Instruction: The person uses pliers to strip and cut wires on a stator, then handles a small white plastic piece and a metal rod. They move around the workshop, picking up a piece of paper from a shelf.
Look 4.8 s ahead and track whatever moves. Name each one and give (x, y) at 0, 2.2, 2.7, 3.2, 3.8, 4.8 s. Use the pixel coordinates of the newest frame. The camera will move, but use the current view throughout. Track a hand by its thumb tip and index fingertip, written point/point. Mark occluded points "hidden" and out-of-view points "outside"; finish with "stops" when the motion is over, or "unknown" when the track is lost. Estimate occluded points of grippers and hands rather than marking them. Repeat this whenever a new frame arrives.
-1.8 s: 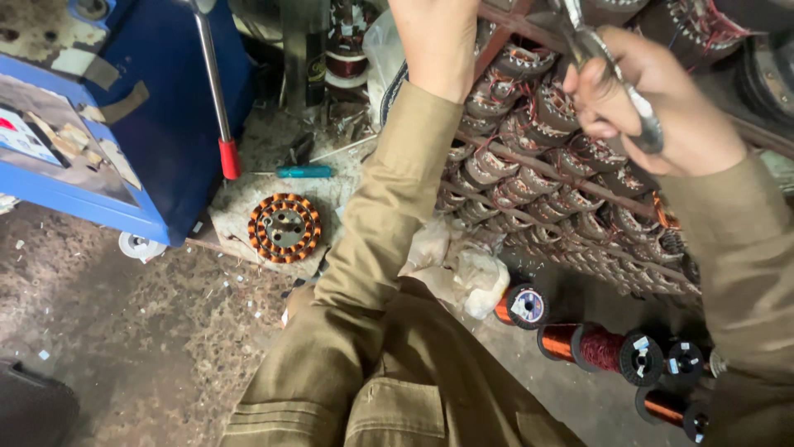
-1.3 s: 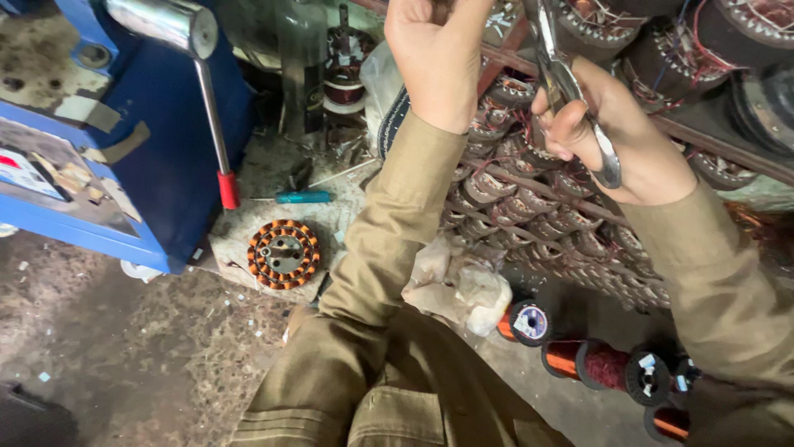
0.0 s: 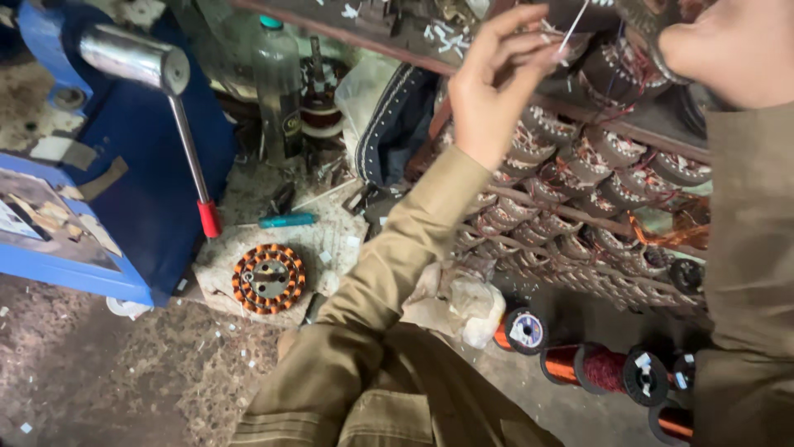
large metal scissors: hidden (486, 80) (469, 13) (457, 2) (462, 8) (463, 12)
left hand: (548, 51)/(534, 16) outside outside outside outside unknown

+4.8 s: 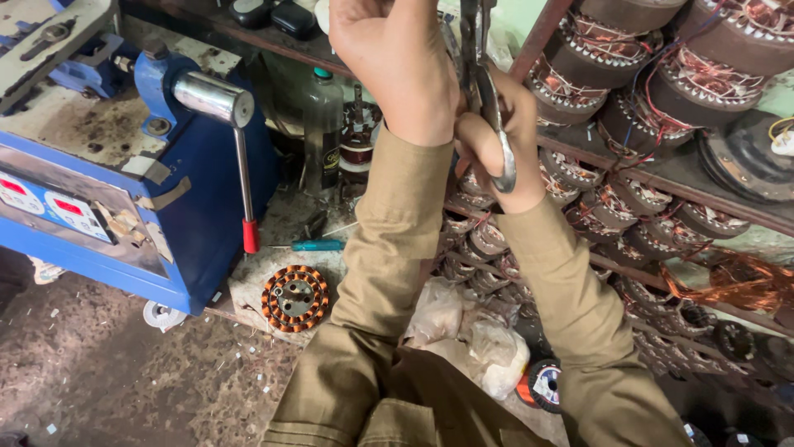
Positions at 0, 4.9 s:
large metal scissors: (475, 62) (683, 8)
right hand: (464, 120)/(461, 110) outside

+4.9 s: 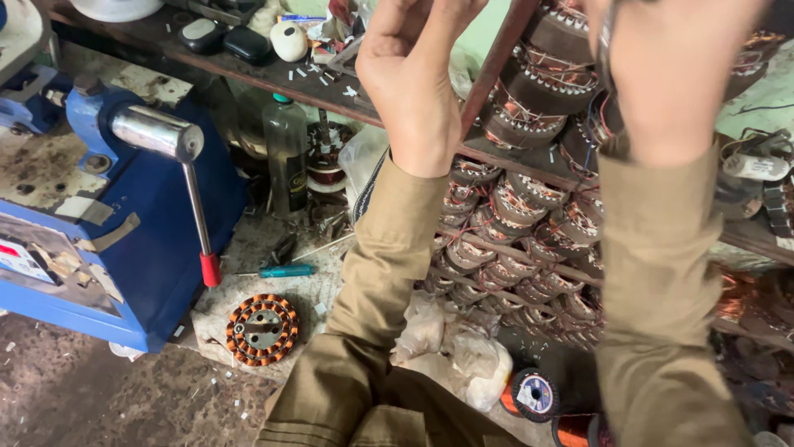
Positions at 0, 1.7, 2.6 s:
large metal scissors: (605, 37) (445, 75) hidden
long thin white sleeve tube: hidden (606, 35) outside
left hand: outside outside/(383, 18) (565, 46)/(566, 13)
right hand: (571, 9)/(603, 17) (433, 130)/(440, 130) (628, 14)/outside

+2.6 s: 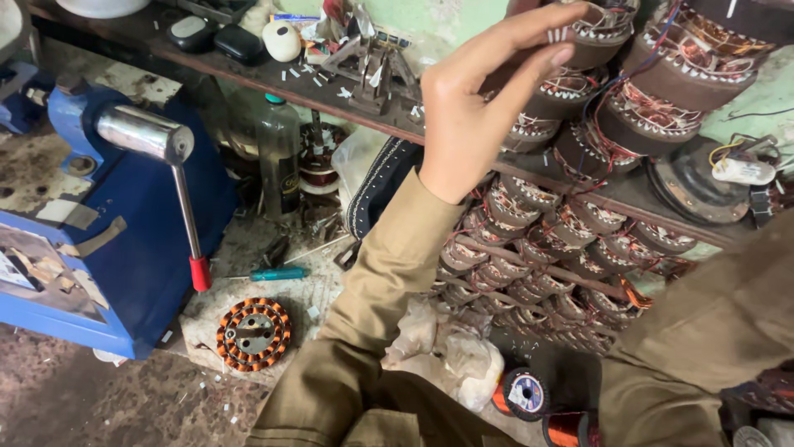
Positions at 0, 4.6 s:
left hand: (561, 54)/(562, 22) outside
right hand: (622, 23)/(649, 7) outside

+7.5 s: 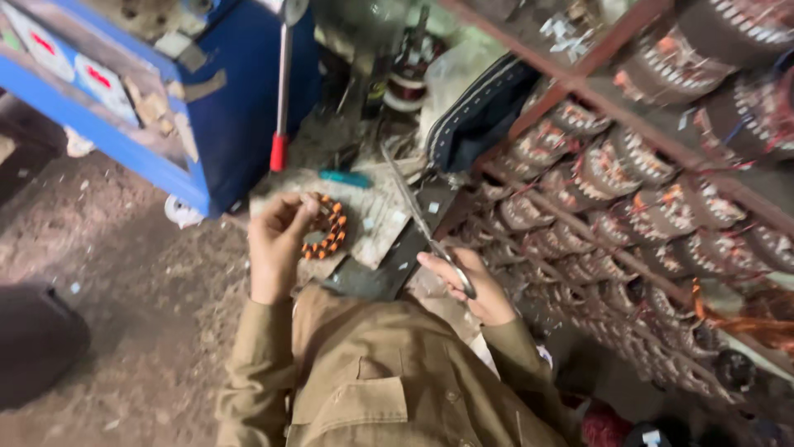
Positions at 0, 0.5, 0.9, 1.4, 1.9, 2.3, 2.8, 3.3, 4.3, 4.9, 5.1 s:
large metal scissors: (426, 231) (382, 221) (355, 231) stops
short white sleeve pieces: (310, 199) (304, 258) (310, 276) (316, 281) (339, 270) (352, 265) (359, 256) (356, 254) (354, 274) (352, 280) (350, 283)
left hand: (317, 197)/(319, 195) (308, 263)/(309, 263) (296, 273)/(303, 271) (308, 280)/(318, 278) (326, 273)/(338, 274) (340, 270)/(352, 266) (343, 257)/(356, 261) (341, 259)/(351, 260) (296, 266)/(300, 255) (335, 289)/(337, 282) (334, 292)/(336, 286)
right hand: (424, 255)/(437, 270) (372, 257)/(391, 262) (329, 286)/(335, 275) (319, 287)/(321, 282) (339, 278)/(343, 275) (353, 272)/(352, 267) (360, 262)/(358, 261) (355, 260)/(354, 260) (358, 271)/(358, 274) (354, 276)/(356, 279) (353, 280)/(356, 283)

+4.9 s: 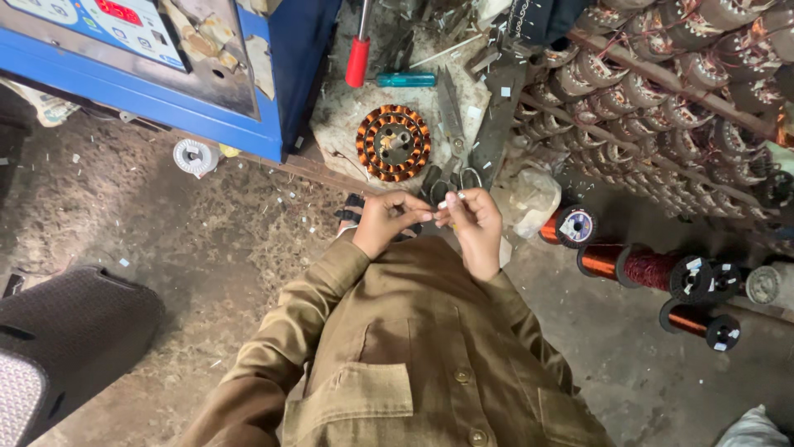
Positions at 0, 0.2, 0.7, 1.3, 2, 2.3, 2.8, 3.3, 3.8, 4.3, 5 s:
short white sleeve pieces: (448, 202) (447, 205) (445, 208) (445, 209) (436, 203) (431, 202) (427, 198) hidden hidden hidden (461, 182)
left hand: (427, 216)/(426, 209) (427, 219)/(427, 212) (426, 221)/(428, 214) (426, 220)/(428, 213) (412, 213)/(417, 200) (419, 213)/(423, 195) (411, 206)/(419, 191) (402, 199)/(397, 195) (381, 222)/(382, 217) (405, 179)/(409, 170) (402, 181)/(401, 174)
right hand: (450, 197)/(450, 200) (451, 201)/(452, 204) (448, 206)/(452, 206) (444, 207)/(449, 208) (434, 202)/(438, 205) (428, 201)/(433, 204) (422, 199)/(428, 202) (409, 203)/(408, 197) (426, 207)/(430, 208) (467, 202)/(472, 205) (464, 179)/(467, 179)

